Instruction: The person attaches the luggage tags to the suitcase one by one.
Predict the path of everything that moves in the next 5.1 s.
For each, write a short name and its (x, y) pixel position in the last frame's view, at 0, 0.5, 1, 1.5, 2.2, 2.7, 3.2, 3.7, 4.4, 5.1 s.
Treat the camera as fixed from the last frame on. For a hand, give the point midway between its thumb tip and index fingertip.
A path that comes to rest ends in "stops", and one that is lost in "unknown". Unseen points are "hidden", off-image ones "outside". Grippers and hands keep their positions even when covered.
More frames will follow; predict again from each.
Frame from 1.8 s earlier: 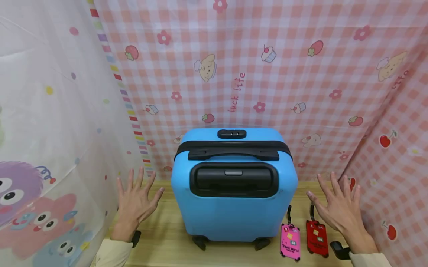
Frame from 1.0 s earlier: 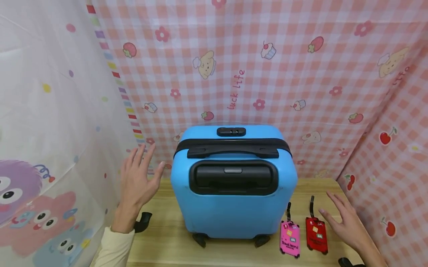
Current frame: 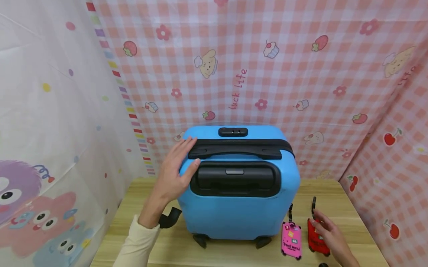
pink luggage tag: (292, 240) (292, 240) (292, 240) (289, 240) (290, 239) (290, 234) (295, 222) (300, 211) (310, 199) (315, 191)
right hand: (306, 209) (291, 217) (284, 219) (283, 220) (288, 219) (289, 213) (295, 201) (300, 190) (312, 176) (317, 167)

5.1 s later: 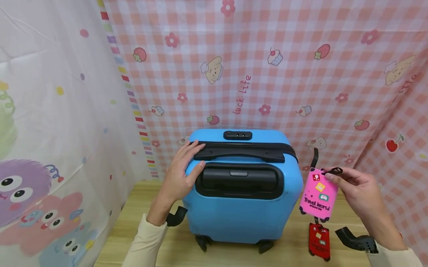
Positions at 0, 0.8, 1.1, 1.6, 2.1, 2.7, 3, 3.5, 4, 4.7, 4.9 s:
pink luggage tag: (318, 194) (302, 186) (293, 183) (281, 187) (272, 195) (267, 205) (265, 208) (261, 203) (254, 200) (246, 189) (246, 187)
right hand: (320, 171) (304, 161) (294, 159) (280, 162) (267, 166) (258, 176) (254, 177) (249, 172) (244, 167) (237, 161) (237, 161)

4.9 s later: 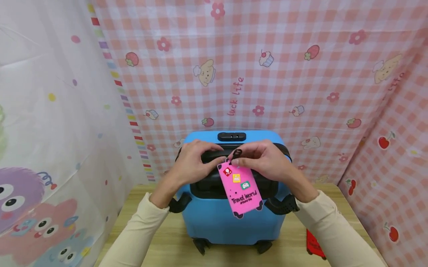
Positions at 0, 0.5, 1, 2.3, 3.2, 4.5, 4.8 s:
pink luggage tag: (240, 188) (241, 189) (239, 190) (237, 192) (230, 186) (222, 185) (220, 185)
left hand: (223, 154) (223, 155) (223, 155) (220, 146) (218, 139) (219, 142) (220, 142)
right hand: (231, 162) (232, 162) (232, 164) (231, 165) (230, 164) (222, 159) (223, 157)

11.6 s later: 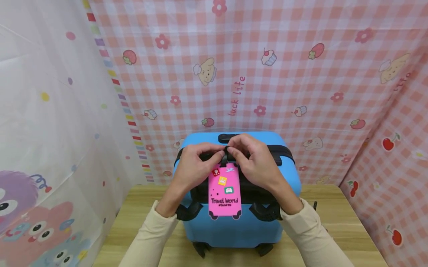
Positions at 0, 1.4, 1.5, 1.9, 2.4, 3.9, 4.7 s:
pink luggage tag: (224, 191) (225, 191) (224, 191) (215, 192) (219, 190) stops

